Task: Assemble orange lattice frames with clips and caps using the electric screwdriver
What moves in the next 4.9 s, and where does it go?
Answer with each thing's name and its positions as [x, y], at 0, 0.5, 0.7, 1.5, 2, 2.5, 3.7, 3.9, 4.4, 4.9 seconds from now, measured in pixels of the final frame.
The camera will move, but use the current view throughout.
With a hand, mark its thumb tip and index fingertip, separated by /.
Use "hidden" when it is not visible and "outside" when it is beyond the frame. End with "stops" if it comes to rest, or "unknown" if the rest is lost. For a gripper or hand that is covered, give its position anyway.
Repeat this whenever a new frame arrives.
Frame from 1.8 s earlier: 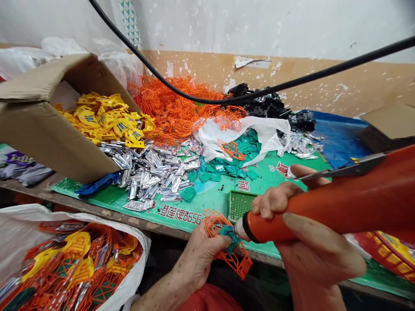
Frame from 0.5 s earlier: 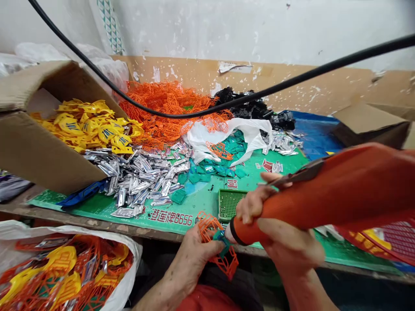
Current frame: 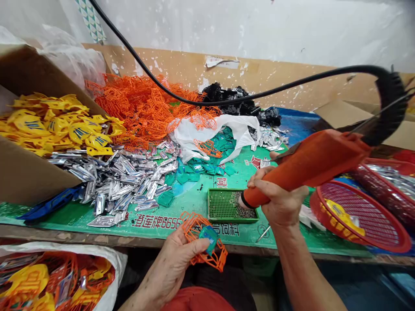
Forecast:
orange electric screwdriver: [302, 167] [295, 166] [294, 167] [309, 193] [302, 194] [303, 199] [282, 153] [281, 154] [279, 155] [291, 190]
left hand: [213, 238]/[212, 223] [211, 237]/[209, 225] [211, 237]/[208, 226] [207, 234]/[202, 226] [206, 234]/[201, 226] [207, 236]/[202, 225] [205, 232]/[205, 226] [206, 231]/[205, 224] [205, 228]/[203, 222] [201, 225]/[202, 219]
right hand: [255, 178]/[269, 166] [253, 177]/[264, 168] [251, 177]/[262, 170] [269, 198]/[285, 175] [255, 204]/[270, 169] [251, 213]/[270, 182] [249, 162]/[253, 164] [248, 163]/[251, 165] [247, 163]/[252, 165] [267, 201]/[281, 184]

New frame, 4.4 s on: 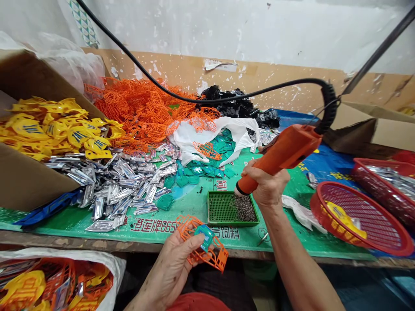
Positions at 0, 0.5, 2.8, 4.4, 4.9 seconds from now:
orange electric screwdriver: [279, 157] [292, 195] [276, 103] stops
orange lattice frame with teal cap: [204, 243] [202, 240] hidden hidden [175, 239]
right hand: [247, 165]/[252, 167] [268, 206]/[282, 188] [272, 138]/[277, 135] [260, 157]/[263, 155] [254, 211]/[252, 206]

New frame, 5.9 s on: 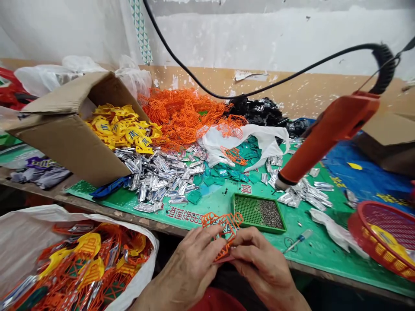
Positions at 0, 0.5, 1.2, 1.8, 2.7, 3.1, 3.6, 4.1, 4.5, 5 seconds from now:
orange lattice frame with teal cap: [222, 232] [229, 240] [229, 238] [227, 236] [228, 236] [226, 231] [225, 230] [225, 230] [221, 235] [214, 245]
silver plastic clip: [228, 249] [236, 260] hidden hidden hidden [227, 249] [225, 248] [226, 249] [222, 255] [219, 231]
left hand: [217, 258]/[234, 247] [215, 258]/[232, 253] [218, 258]/[231, 252] [218, 258]/[232, 251] [220, 256]/[231, 250] [212, 247]/[220, 250] [214, 246]/[222, 251] [217, 246]/[221, 255] [218, 256]/[230, 262] [223, 238]/[227, 249]
right hand: [233, 260]/[225, 259] [244, 270]/[234, 267] [240, 265]/[230, 264] [239, 262]/[232, 262] [239, 260]/[231, 255] [241, 253]/[234, 247] [238, 251]/[232, 245] [238, 249]/[232, 245] [229, 256]/[225, 257] [226, 229]/[230, 223]

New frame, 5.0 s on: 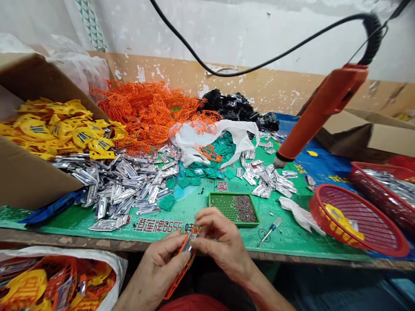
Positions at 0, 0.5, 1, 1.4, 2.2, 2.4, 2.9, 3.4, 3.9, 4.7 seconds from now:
orange electric screwdriver: [319, 112] [319, 112] [272, 131] [268, 152] [269, 154] [275, 150] [241, 163] [223, 164] [232, 163] [283, 156]
orange lattice frame with teal cap: [183, 261] [181, 250] [181, 249] [181, 248] [186, 249] [186, 248] [185, 246] [184, 245] [187, 246] [191, 231]
silver plastic clip: [189, 243] [186, 237] [185, 235] [187, 234] [191, 234] [189, 234] [191, 232] [190, 231] [192, 232] [181, 227]
left hand: [194, 250]/[199, 260] [192, 239]/[194, 249] [194, 235]/[198, 236] [196, 234]/[199, 232] [199, 234]/[204, 234] [199, 234]/[204, 235] [197, 235]/[201, 239] [196, 237]/[201, 240] [198, 236]/[203, 241] [189, 225]/[189, 227]

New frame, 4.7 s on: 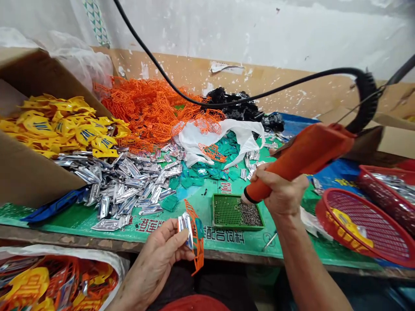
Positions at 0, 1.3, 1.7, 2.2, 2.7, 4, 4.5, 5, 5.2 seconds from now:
orange electric screwdriver: [298, 160] [285, 164] [307, 156] [250, 166] [249, 162] [254, 173] [249, 134] stops
orange lattice frame with teal cap: [196, 235] [197, 231] [202, 231] [201, 231] [202, 231] [204, 231] [176, 238] [126, 236] [124, 238]
silver plastic clip: [185, 231] [190, 226] [198, 222] [197, 222] [199, 223] [199, 224] [164, 237] hidden hidden
left hand: [194, 229]/[194, 229] [199, 220]/[193, 225] [202, 215]/[200, 213] [200, 217]/[199, 217] [203, 214]/[199, 214] [202, 215]/[201, 218] [168, 233]/[168, 222] [123, 240]/[123, 236] [109, 229]/[118, 229]
right hand: [258, 169]/[263, 171] [251, 173]/[256, 173] [266, 166]/[277, 162] [223, 185]/[230, 181] [215, 187]/[220, 190] [214, 193]/[223, 163] [190, 179]/[191, 170] [154, 197]/[162, 195] [156, 198]/[163, 194]

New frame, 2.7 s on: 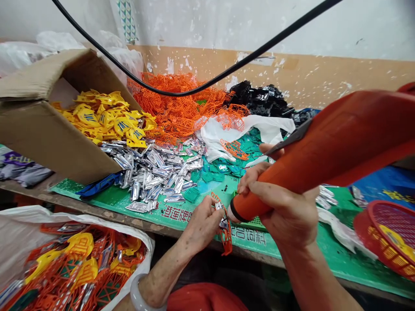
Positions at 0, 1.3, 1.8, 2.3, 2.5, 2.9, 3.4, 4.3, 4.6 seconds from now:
orange electric screwdriver: [321, 155] [329, 168] [317, 126] stops
orange lattice frame with teal cap: [224, 225] [227, 225] [200, 226] [157, 218] [155, 220] [157, 222] [158, 223] [197, 216] [207, 213]
silver plastic clip: [221, 216] [222, 217] [189, 224] hidden hidden hidden hidden hidden [209, 202]
silver plastic clip: hidden hidden hidden hidden hidden hidden [175, 208] [198, 222] [211, 222]
left hand: [226, 208]/[222, 208] [225, 209]/[223, 212] [193, 221]/[192, 211] [154, 221]/[154, 217] [143, 209]/[150, 211] [137, 209]/[153, 210] [129, 210]/[158, 210] [207, 227]/[213, 217] [210, 227]/[216, 225]
right hand: [250, 182]/[255, 186] [249, 188]/[262, 158] [220, 172]/[220, 164] [176, 187]/[184, 185] [178, 188]/[184, 184] [176, 187]/[181, 183] [168, 214]/[176, 210] [206, 224]/[194, 225] [220, 223]/[215, 219]

